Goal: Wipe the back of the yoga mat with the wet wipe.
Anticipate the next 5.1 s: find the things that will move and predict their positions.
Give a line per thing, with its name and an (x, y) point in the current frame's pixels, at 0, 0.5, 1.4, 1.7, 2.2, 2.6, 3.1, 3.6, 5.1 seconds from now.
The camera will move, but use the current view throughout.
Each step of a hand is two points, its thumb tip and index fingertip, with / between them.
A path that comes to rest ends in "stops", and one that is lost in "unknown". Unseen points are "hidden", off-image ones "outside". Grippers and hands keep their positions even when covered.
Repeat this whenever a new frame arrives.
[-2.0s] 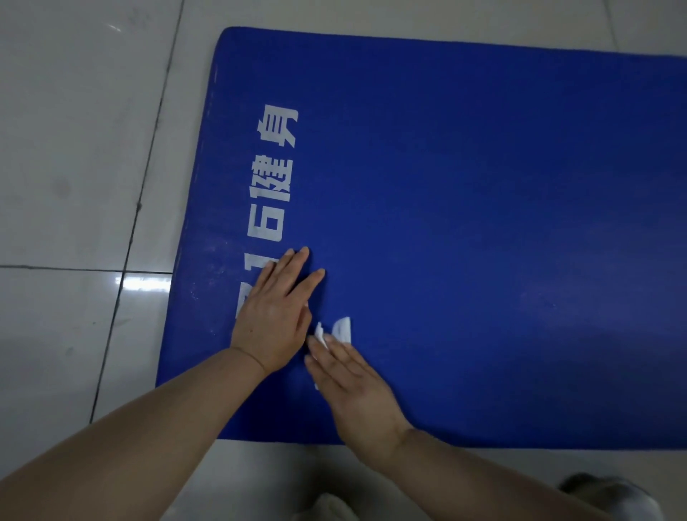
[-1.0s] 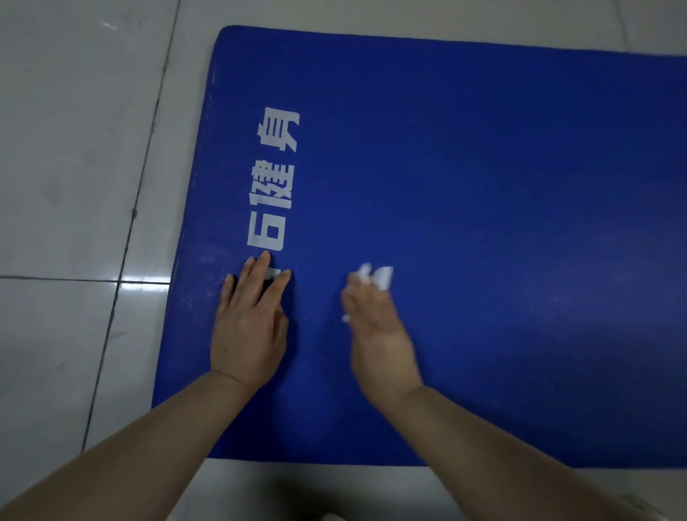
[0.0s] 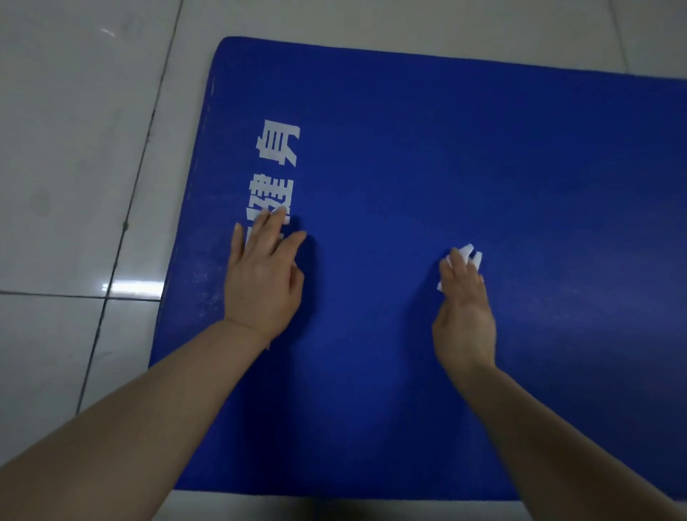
white wet wipe: (465, 261) (421, 217) (332, 191) (438, 168) (448, 155) (437, 159) (391, 115) (375, 93) (390, 38)
left hand: (279, 265)/(293, 237) (286, 251)/(292, 226) (288, 250)/(290, 224) (289, 250)/(292, 225) (288, 250)/(292, 226) (307, 169)/(305, 145) (307, 164)/(306, 149) (305, 161)/(301, 141) (307, 167)/(307, 132)
right hand: (446, 302)/(449, 262) (417, 260)/(409, 214) (306, 226)/(298, 182) (425, 202)/(420, 162) (434, 191)/(440, 148) (421, 190)/(418, 149) (387, 152)/(377, 111) (373, 128)/(363, 80) (369, 64)/(363, 61)

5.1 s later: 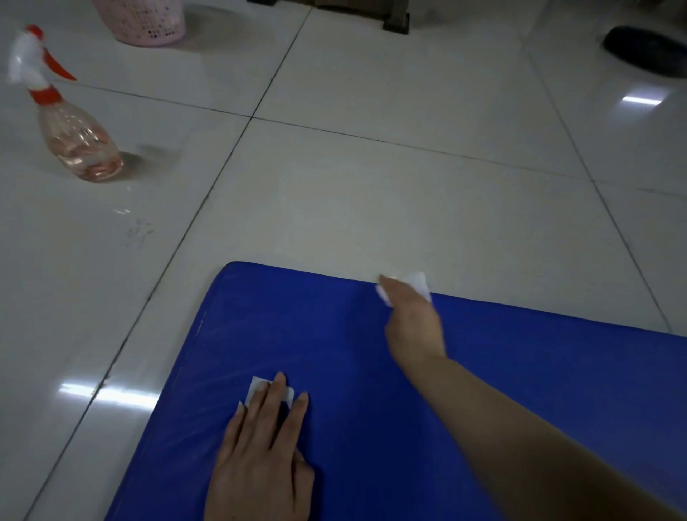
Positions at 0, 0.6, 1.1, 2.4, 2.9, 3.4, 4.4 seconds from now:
white wet wipe: (409, 287) (443, 305) (364, 293) (446, 314) (422, 340) (473, 381) (495, 459)
left hand: (295, 453)/(303, 391) (296, 452)/(305, 393) (295, 453)/(303, 398) (296, 452)/(301, 400) (297, 450)/(296, 397) (297, 447)/(295, 398) (270, 519)/(269, 455)
right hand: (383, 305)/(377, 308) (467, 329)/(435, 288) (376, 331)/(352, 291) (442, 345)/(430, 295) (414, 390)/(429, 334) (445, 415)/(449, 366) (464, 490)/(460, 427)

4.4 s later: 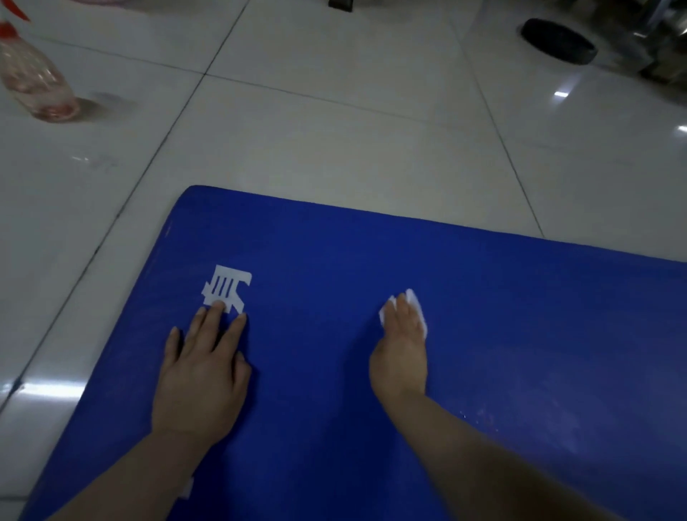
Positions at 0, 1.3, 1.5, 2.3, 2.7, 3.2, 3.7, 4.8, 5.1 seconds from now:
white wet wipe: (406, 312) (393, 402) (446, 416) (415, 449) (340, 505) outside outside outside outside
left hand: (236, 354)/(234, 325) (265, 393)/(272, 357) (276, 443)/(288, 400) (278, 444)/(286, 400) (278, 444)/(285, 400) (272, 506)/(285, 447) (275, 506)/(286, 444) (275, 504)/(294, 450) (335, 509)/(351, 449)
right hand: (384, 335)/(382, 295) (372, 445)/(378, 380) (416, 442)/(434, 397) (401, 491)/(404, 429) outside/(320, 492) outside outside outside outside

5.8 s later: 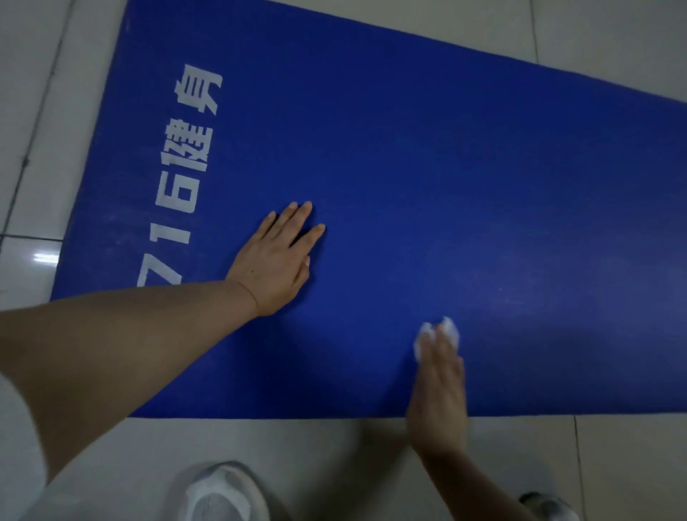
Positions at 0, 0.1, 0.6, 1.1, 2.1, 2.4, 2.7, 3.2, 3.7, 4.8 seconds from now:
white wet wipe: (437, 336) (467, 352) (486, 340) (462, 341) (465, 293) (497, 264) (414, 261) (436, 247) (442, 200) (508, 198)
left hand: (305, 255)/(316, 220) (295, 258)/(304, 223) (320, 273)/(328, 235) (318, 306)/(328, 267) (278, 300)/(283, 264) (270, 291)/(267, 259) (279, 291)/(264, 261) (282, 288)/(265, 262) (282, 288)/(265, 261) (343, 223)/(346, 198)
right hand: (423, 369)/(429, 329) (447, 376)/(465, 339) (474, 365)/(486, 330) (450, 370)/(455, 331) (455, 316)/(460, 288) (480, 287)/(487, 253) (414, 287)/(412, 249) (434, 282)/(440, 240) (429, 228)/(447, 192) (479, 206)/(505, 192)

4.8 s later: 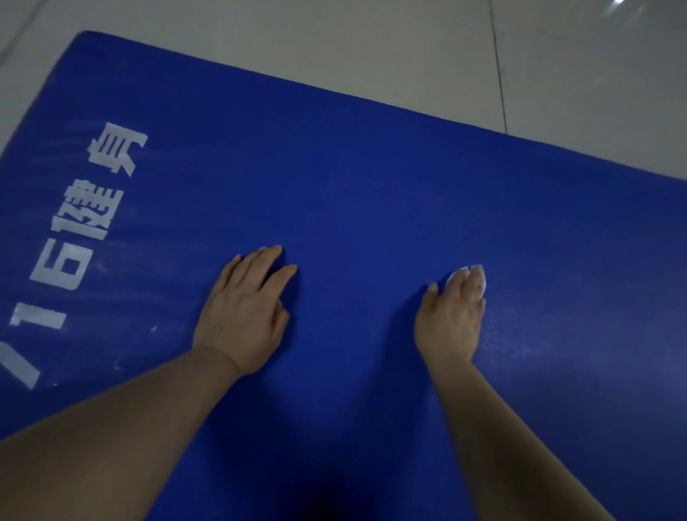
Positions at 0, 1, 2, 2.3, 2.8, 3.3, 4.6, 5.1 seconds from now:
white wet wipe: (469, 278) (443, 202) (441, 193) (407, 176) (361, 134) (346, 104) (424, 118) (424, 130)
left hand: (269, 302)/(280, 271) (274, 305)/(282, 278) (318, 210)/(316, 188) stops
right hand: (436, 286)/(466, 270) (413, 214)/(439, 196) (401, 205)/(432, 188) (367, 190)/(392, 176) (344, 165)/(357, 134) (335, 135)/(335, 99) (425, 156)/(429, 124) (426, 163)/(419, 126)

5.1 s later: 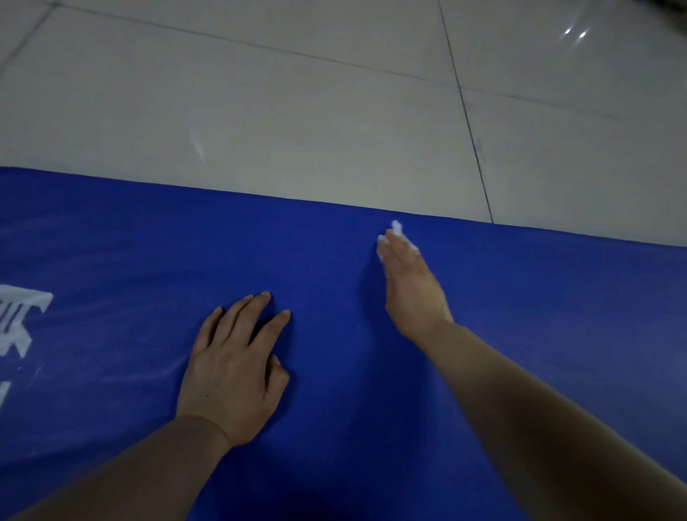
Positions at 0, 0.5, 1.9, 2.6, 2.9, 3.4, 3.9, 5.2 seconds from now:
white wet wipe: (397, 235) (476, 260) (542, 362) (443, 461) (564, 487) outside outside outside
left hand: (272, 356)/(275, 320) (272, 356)/(275, 320) (295, 448)/(297, 397) (288, 444)/(298, 400) outside/(282, 506) outside/(275, 494) outside outside
right hand: (403, 272)/(391, 231) (461, 284)/(463, 262) (494, 372)/(521, 348) (397, 516)/(421, 437) (506, 492)/(534, 455) outside/(529, 520) outside outside

